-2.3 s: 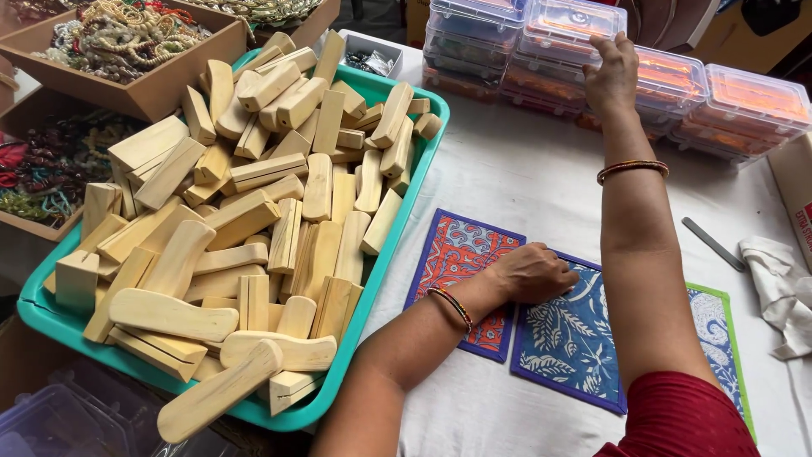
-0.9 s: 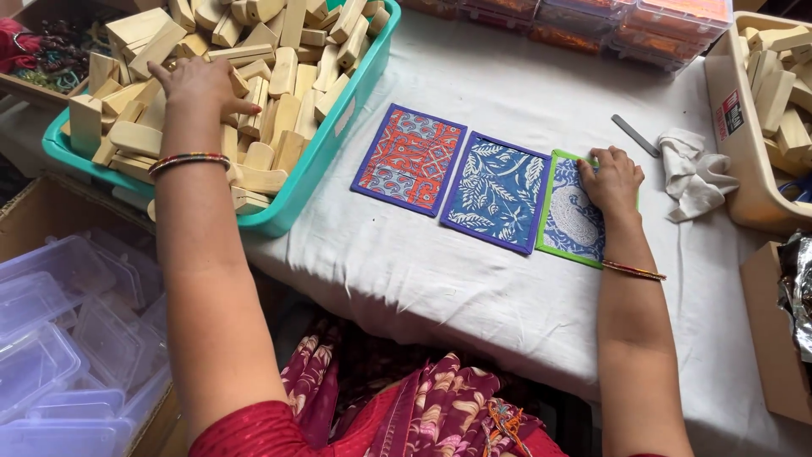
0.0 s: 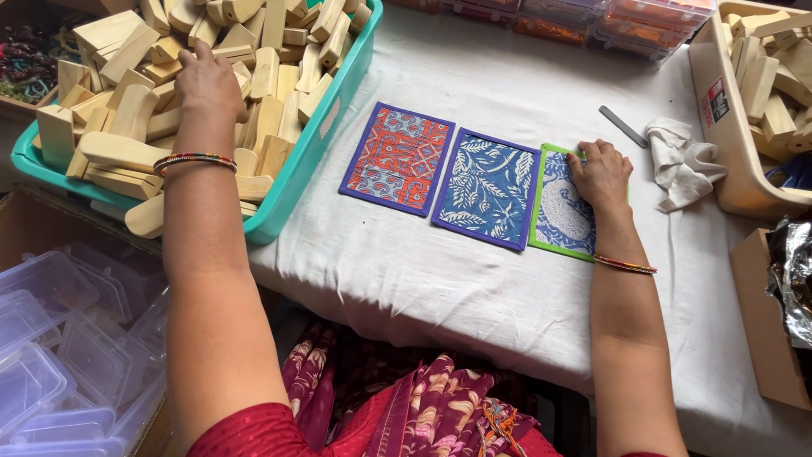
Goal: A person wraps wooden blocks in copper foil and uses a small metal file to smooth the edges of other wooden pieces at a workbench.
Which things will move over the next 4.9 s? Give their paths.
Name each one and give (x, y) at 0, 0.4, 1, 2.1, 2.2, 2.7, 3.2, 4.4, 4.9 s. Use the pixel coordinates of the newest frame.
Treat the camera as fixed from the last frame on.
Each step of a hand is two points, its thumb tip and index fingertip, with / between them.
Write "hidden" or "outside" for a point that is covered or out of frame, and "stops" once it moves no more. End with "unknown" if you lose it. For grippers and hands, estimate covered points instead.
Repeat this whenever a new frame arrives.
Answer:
pale wooden handle block: hidden hidden (511, 143) (523, 139) (520, 144) (507, 171) (516, 159) (505, 143) (514, 143)
white wiping cloth: (683, 164) (683, 164) (677, 160) (513, 163) (538, 138) (527, 143) (566, 128) (551, 154) (525, 176)
left hand: (241, 115)/(212, 63) (312, 18)/(312, 9) (512, 137)/(516, 122) (507, 137)/(522, 120) (521, 153)/(538, 143) (507, 143)/(525, 125) (513, 145)/(524, 126) (498, 136)/(504, 121) (509, 141)/(516, 123)
right hand: (569, 155)/(581, 146) (571, 154)/(583, 145) (639, 170)/(688, 149) (488, 192)/(478, 179) (516, 169)/(512, 150) (506, 177)/(504, 160) (562, 152)/(573, 128) (559, 171)/(568, 167) (529, 178)/(523, 173)

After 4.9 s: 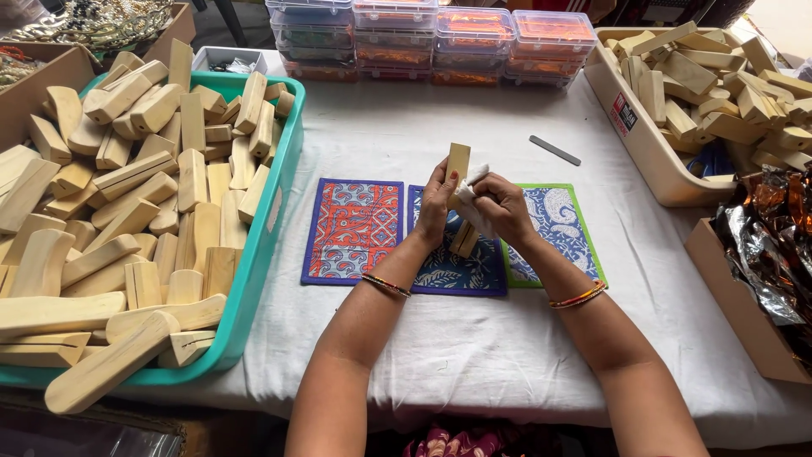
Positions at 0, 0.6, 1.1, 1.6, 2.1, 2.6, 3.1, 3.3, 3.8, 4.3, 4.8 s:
white wiping cloth: (475, 201) (488, 183) (472, 193) (487, 176) (468, 168) (463, 188) (461, 189) (455, 196) (474, 168) (474, 177) (457, 191)
right hand: (478, 201)/(472, 198) (489, 177)/(488, 169) (475, 192)/(471, 186) (486, 181)/(484, 174) (464, 195)/(467, 191) (471, 196)/(460, 183) (465, 194)/(460, 178) (466, 200)/(459, 184) (470, 197)/(460, 183) (480, 193)/(465, 180) (471, 201)/(456, 192)

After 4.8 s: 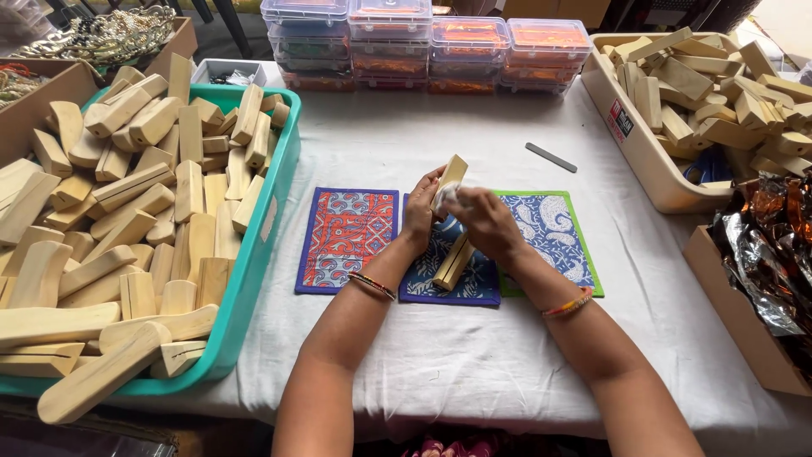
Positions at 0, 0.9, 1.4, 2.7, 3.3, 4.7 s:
white wiping cloth: (447, 199) (449, 195) (444, 207) (444, 202) (533, 158) (609, 191)
small flat metal file: (551, 157) (551, 157) (551, 157) (551, 157) hidden (456, 212)
right hand: (461, 210)/(445, 200) (459, 209)/(447, 199) (458, 209)/(452, 198) (463, 204)/(447, 198) (539, 161)/(530, 161) (459, 231)/(462, 208)

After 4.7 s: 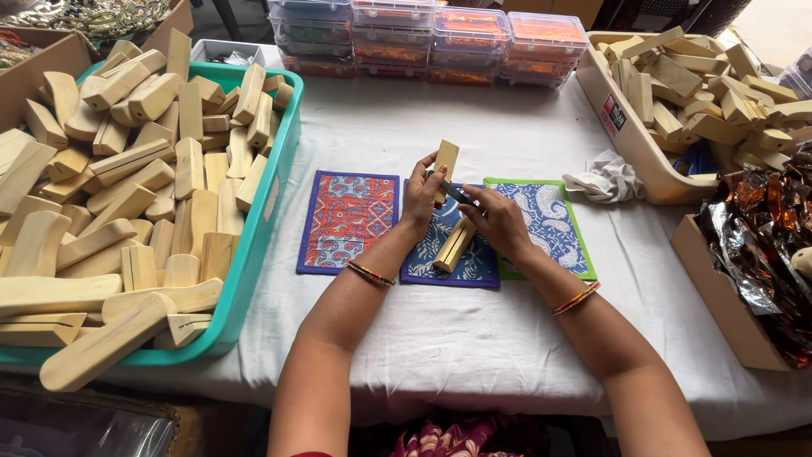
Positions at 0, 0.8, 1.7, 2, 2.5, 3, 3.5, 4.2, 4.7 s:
pale wooden handle block: (443, 171) (458, 172) stops
small flat metal file: (458, 194) (468, 177) (473, 172) (460, 192) (464, 190) (476, 174) (456, 197) (476, 172) (459, 188)
left hand: (442, 168)/(439, 156) (442, 169)/(456, 150) stops
right hand: (460, 212)/(463, 191) (473, 197)/(476, 187) (471, 199)/(478, 198) (470, 198)/(478, 197) (472, 200)/(477, 199) (473, 198)/(475, 199) (474, 197)/(476, 199) (470, 195)/(473, 194) (468, 194)/(472, 192)

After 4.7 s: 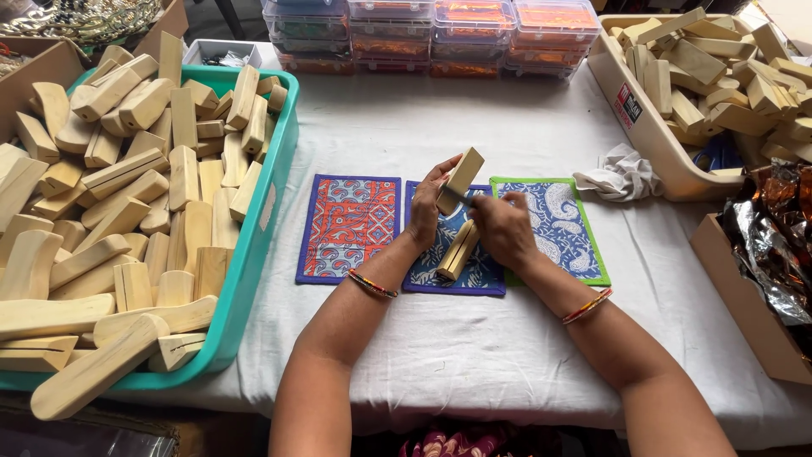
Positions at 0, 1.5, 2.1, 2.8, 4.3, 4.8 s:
small flat metal file: (462, 197) (469, 190) (483, 177) (458, 204) (455, 204) (470, 184)

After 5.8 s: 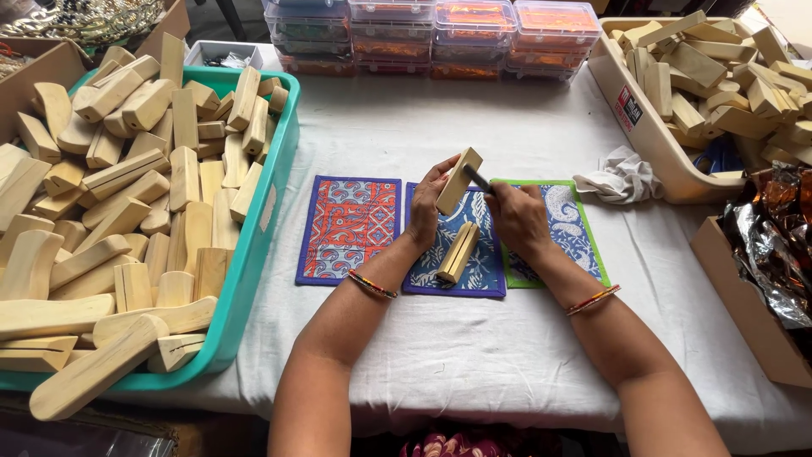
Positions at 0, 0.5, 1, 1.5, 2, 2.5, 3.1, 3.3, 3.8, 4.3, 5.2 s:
small flat metal file: (481, 182) (471, 193) (462, 207) (474, 190) (475, 193) (467, 194) (501, 167) (487, 173) (482, 185) (475, 191) (472, 187)
right hand: (481, 202)/(487, 201) (477, 206)/(484, 203) (475, 208)/(479, 205) (476, 204)/(481, 198) (486, 200)/(487, 195) (477, 204)/(482, 204) (501, 189)/(500, 195) (482, 201)/(490, 204) (479, 206)/(487, 204) (476, 211)/(483, 211) (477, 203)/(484, 199)

